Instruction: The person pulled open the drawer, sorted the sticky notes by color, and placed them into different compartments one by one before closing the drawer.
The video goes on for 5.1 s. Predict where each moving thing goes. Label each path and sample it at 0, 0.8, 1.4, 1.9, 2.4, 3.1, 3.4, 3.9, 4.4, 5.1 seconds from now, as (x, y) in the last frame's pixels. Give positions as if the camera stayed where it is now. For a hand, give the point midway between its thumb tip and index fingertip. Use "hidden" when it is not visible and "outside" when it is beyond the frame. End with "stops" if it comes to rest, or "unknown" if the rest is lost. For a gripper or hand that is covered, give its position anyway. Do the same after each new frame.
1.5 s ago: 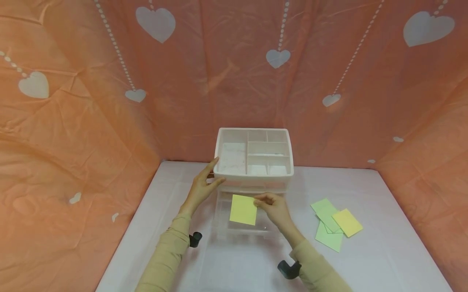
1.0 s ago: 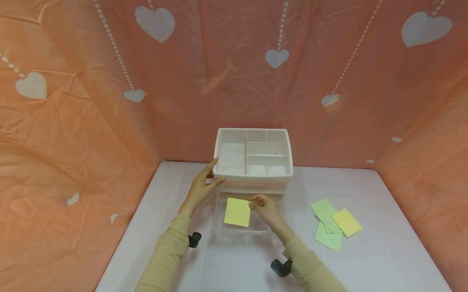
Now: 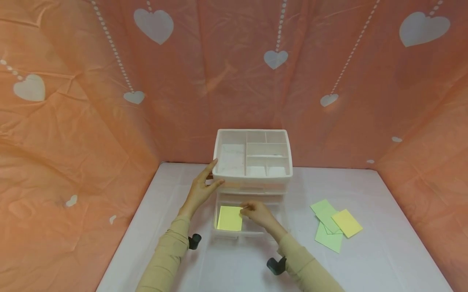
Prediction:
right hand: (237, 209) (241, 207) (261, 199) (288, 198) (313, 201) (346, 215) (352, 222) (356, 230) (355, 229) (363, 228)

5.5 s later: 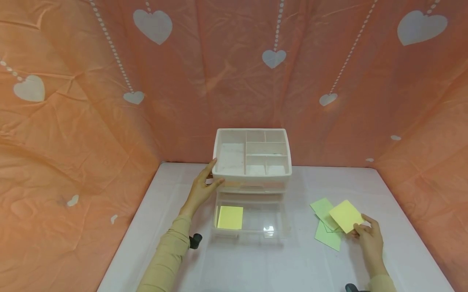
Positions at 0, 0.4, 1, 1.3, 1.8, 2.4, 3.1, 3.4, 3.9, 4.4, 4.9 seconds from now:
yellow sticky note pad: (347, 217) (336, 211) (328, 204) (321, 201) (303, 199) (281, 200) (260, 214) (257, 217) stops
right hand: (356, 219) (345, 212) (339, 204) (331, 200) (313, 197) (291, 197) (267, 209) (264, 213) stops

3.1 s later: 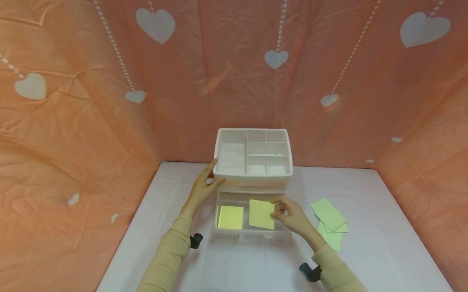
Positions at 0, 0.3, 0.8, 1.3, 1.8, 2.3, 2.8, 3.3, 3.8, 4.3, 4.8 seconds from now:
clear plastic drawer: (251, 218) (251, 218) (251, 218) (251, 218) (251, 218) (251, 218) (251, 218) (252, 218) (251, 216) (251, 209) (251, 202)
right hand: (268, 210) (264, 214) (263, 214) (263, 213) (261, 212) (254, 228) (248, 246) (248, 248) (247, 243) (249, 231) (249, 214)

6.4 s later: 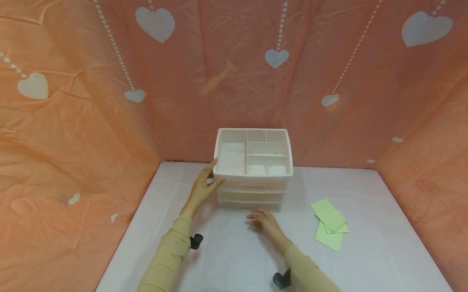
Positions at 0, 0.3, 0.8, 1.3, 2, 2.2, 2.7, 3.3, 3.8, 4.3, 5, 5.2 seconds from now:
clear plastic drawer: (250, 206) (250, 206) (250, 206) (250, 209) (250, 213) (250, 215) (250, 219) (250, 223) stops
right hand: (249, 213) (252, 211) (251, 210) (253, 214) (255, 217) (255, 219) (256, 228) (255, 237) (251, 242) (251, 232) (286, 207) (297, 204)

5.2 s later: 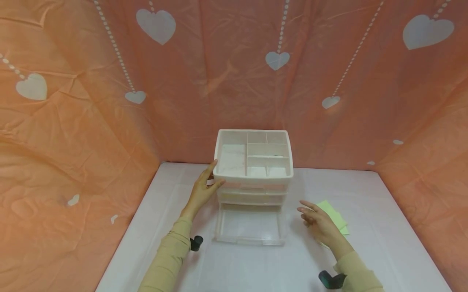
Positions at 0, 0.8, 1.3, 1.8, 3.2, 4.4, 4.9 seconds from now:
green sticky note pad: (336, 220) (336, 220) (333, 222) (334, 223) (332, 223) (301, 214) (282, 212)
right hand: (297, 206) (333, 213) (338, 221) (337, 224) (342, 226) (311, 213) (293, 209)

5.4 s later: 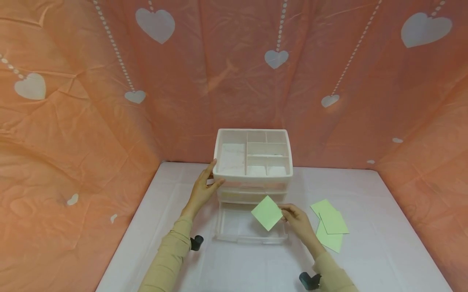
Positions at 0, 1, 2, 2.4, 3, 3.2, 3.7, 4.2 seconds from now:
green sticky note pad: (267, 213) (246, 220) (233, 221) stops
right hand: (277, 209) (254, 213) (241, 215) (239, 214) (241, 214) (244, 212) (260, 210) (294, 204)

